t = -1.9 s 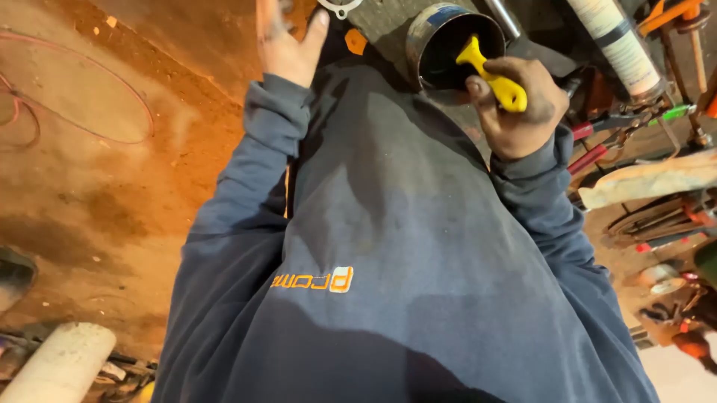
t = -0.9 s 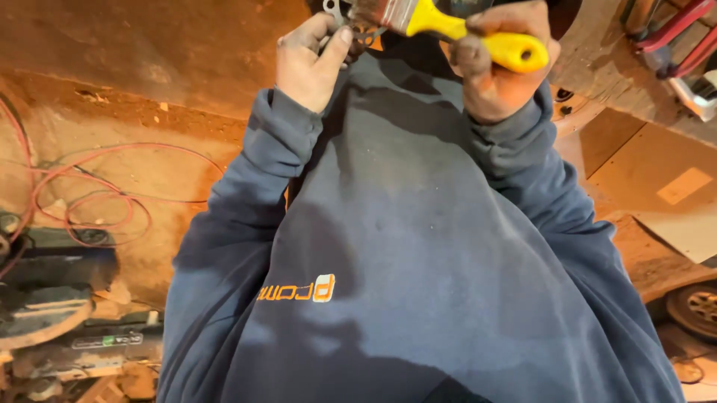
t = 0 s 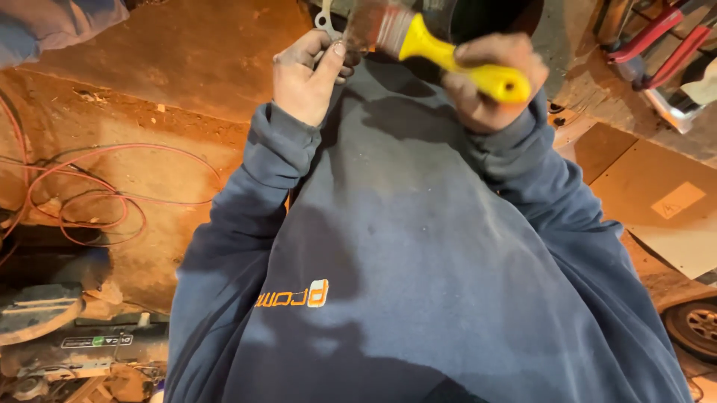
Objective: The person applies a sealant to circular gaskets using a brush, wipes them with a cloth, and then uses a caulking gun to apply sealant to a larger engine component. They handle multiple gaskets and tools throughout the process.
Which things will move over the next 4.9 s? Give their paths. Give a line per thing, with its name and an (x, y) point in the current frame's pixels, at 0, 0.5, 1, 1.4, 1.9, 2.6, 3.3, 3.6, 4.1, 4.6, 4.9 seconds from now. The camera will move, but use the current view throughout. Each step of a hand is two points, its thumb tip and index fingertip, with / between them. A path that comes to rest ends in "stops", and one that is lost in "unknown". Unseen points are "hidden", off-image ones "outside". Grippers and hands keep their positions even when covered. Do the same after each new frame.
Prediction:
yellow-handled paintbrush: (431, 47) (427, 47) (346, 58) (365, 41) (374, 34) (343, 19) (310, 22) (320, 27) (306, 52) (336, 37) (468, 101)
round metal gasket with crossbar: (345, 13) (344, 16) (331, 26) (336, 26) (328, 11) outside (325, 6) (328, 6) outside outside outside
left hand: (342, 45)/(345, 57) (337, 49)/(341, 62) (331, 37)/(339, 47) (328, 30)/(337, 42) (320, 27)/(333, 35) (327, 26)/(338, 32) (326, 26)/(339, 32) (328, 27)/(341, 34) (322, 17)/(334, 23) (318, 24)/(328, 33) (311, 25)/(323, 29)
right hand: (451, 72)/(469, 56) (437, 73)/(451, 54) (376, 73)/(393, 48) (384, 41)/(396, 23) (404, 36)/(422, 24) (399, 30)/(414, 18) (383, 28)/(399, 14) (388, 35)/(401, 22) (368, 66)/(378, 47) (391, 45)/(406, 31) (523, 102)/(545, 96)

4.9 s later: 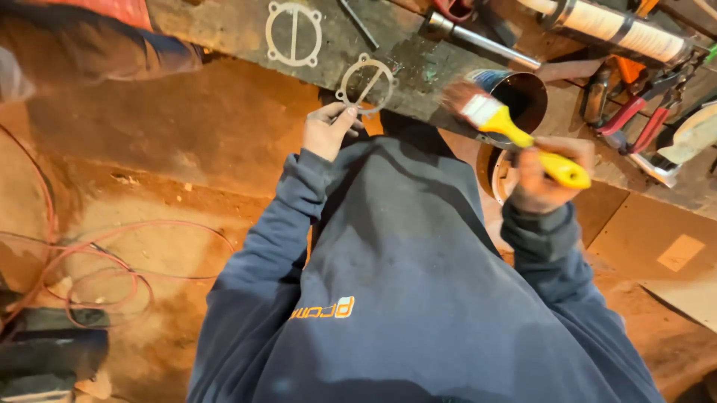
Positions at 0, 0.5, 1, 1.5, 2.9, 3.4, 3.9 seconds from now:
yellow-handled paintbrush: (510, 129) (591, 118) (710, 102) stops
round metal gasket with crossbar: (367, 86) (430, 36) (518, 28) stops
dark cloth rag: hidden outside outside outside (481, 14) (479, 4) (489, 9)
left hand: (352, 110)/(359, 113) (366, 79)/(369, 82) (409, 56)/(397, 56) (434, 33)/(421, 9) (501, 55)/(510, 40) (503, 56)/(518, 28) (524, 53)/outside
right hand: (531, 147)/(546, 142) (560, 133)/(569, 124) outside outside (503, 24)/(490, 1) (501, 14)/outside outside

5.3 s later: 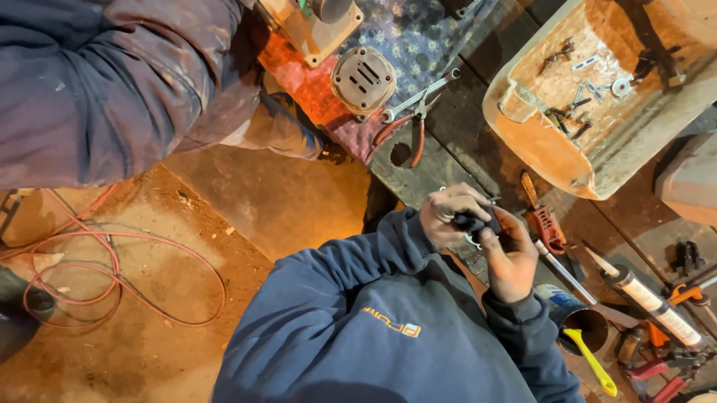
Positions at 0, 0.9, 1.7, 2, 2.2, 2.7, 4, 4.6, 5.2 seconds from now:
dark cloth rag: (476, 223) (482, 210) (509, 240) (492, 229) (490, 237) (503, 249) (501, 248) (443, 225) (467, 178)
left hand: (469, 229)/(485, 215) (484, 211)/(483, 198) (472, 251)/(502, 240) (474, 272)/(487, 250) (472, 254)/(472, 256) (473, 255)/(508, 236) (491, 254)/(498, 240) (461, 217)/(463, 214) (492, 177)/(492, 168)
right hand: (487, 232)/(492, 213) (496, 230)/(508, 209) (521, 238)/(514, 227) (488, 240)/(497, 225) (489, 240)/(496, 228) (503, 240)/(512, 238) (504, 256)/(521, 252) (458, 252)/(476, 240) (569, 347)/(585, 344)

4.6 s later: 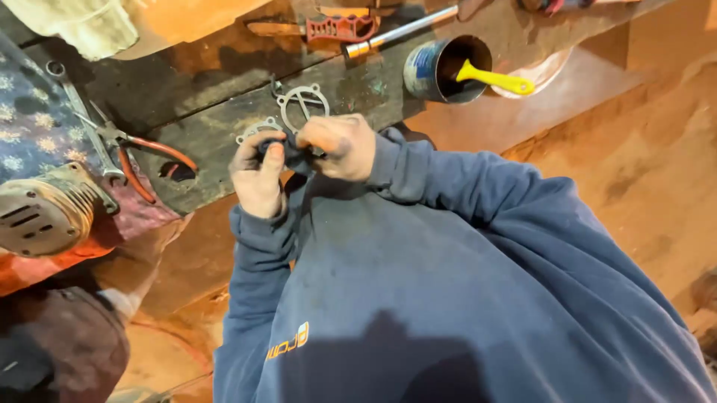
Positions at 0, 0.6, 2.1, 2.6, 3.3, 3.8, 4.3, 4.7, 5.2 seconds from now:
dark cloth rag: (289, 153) (244, 95) (248, 31) stops
caulking gun with sealant tube: hidden hidden outside (404, 31) (380, 168) (211, 264) (135, 315) (156, 266) (146, 298)
left hand: (273, 146)/(275, 135) (236, 80)/(222, 76) (358, 230)/(365, 195) (336, 240)/(351, 209) (336, 262)/(353, 235) (322, 228)/(317, 187) (262, 202)/(269, 181) (198, 212)/(212, 184) (209, 211)/(217, 200)
right hand: (316, 162)/(304, 144) (470, 94)/(474, 75) outside unknown

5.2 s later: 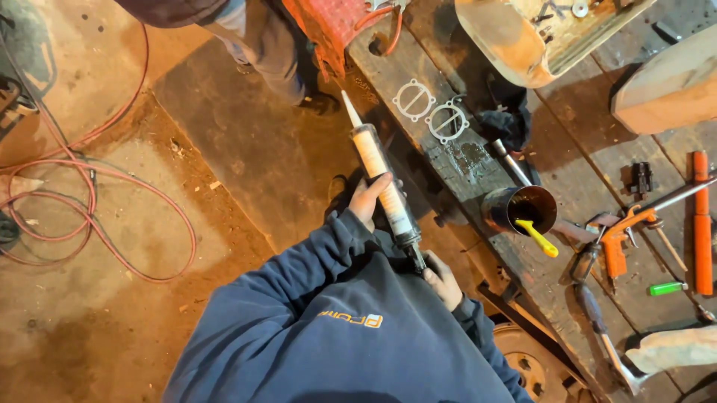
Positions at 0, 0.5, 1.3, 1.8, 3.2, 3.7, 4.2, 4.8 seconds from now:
caulking gun with sealant tube: (385, 185) (403, 179) (404, 176) (412, 183) (405, 189) (435, 218) (467, 238) (452, 239)
left hand: (385, 173)/(390, 175) (400, 177)/(399, 171) (403, 177)/(404, 170) (410, 183)/(396, 179) (413, 187)/(417, 188) (436, 234)/(453, 207) (413, 249)/(421, 243) (416, 240)/(418, 240)
right hand: (425, 272)/(412, 260) (434, 268)/(424, 257) (436, 267)/(430, 255) (441, 276)/(437, 256) (438, 279)/(434, 258) (431, 275)/(438, 245) (453, 287)/(457, 269) (445, 287)/(448, 273)

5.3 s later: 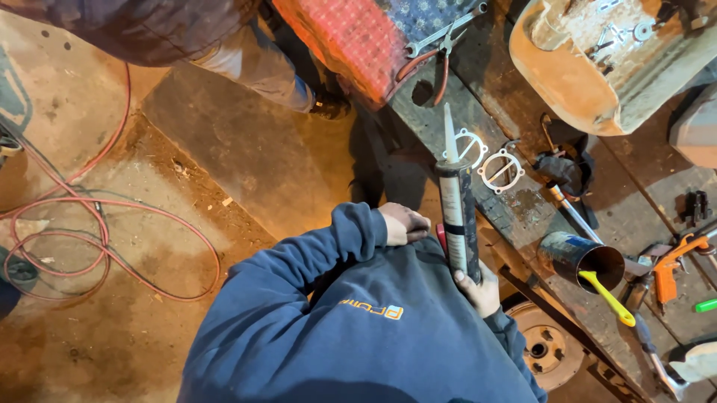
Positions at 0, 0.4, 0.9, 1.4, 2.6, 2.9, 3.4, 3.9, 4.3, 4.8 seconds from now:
caulking gun with sealant tube: (458, 224) (461, 223) (457, 218) (445, 216) (443, 206) (444, 195) (459, 196) stops
left hand: (424, 235)/(422, 233) (424, 235)/(422, 233) (420, 235)/(421, 230) (425, 229)/(437, 199) (433, 198)/(433, 165) (437, 189)/(441, 163) (448, 194)/(461, 150) (449, 196)/(460, 148) (450, 197)/(462, 159) (450, 196)/(462, 152)
right hand: (459, 274)/(460, 261) (459, 274)/(460, 261) (456, 269)/(457, 256) (450, 264)/(456, 253) (453, 256)/(451, 241) (452, 247)/(449, 240) (464, 253)/(455, 238) (461, 254)/(457, 240) stops

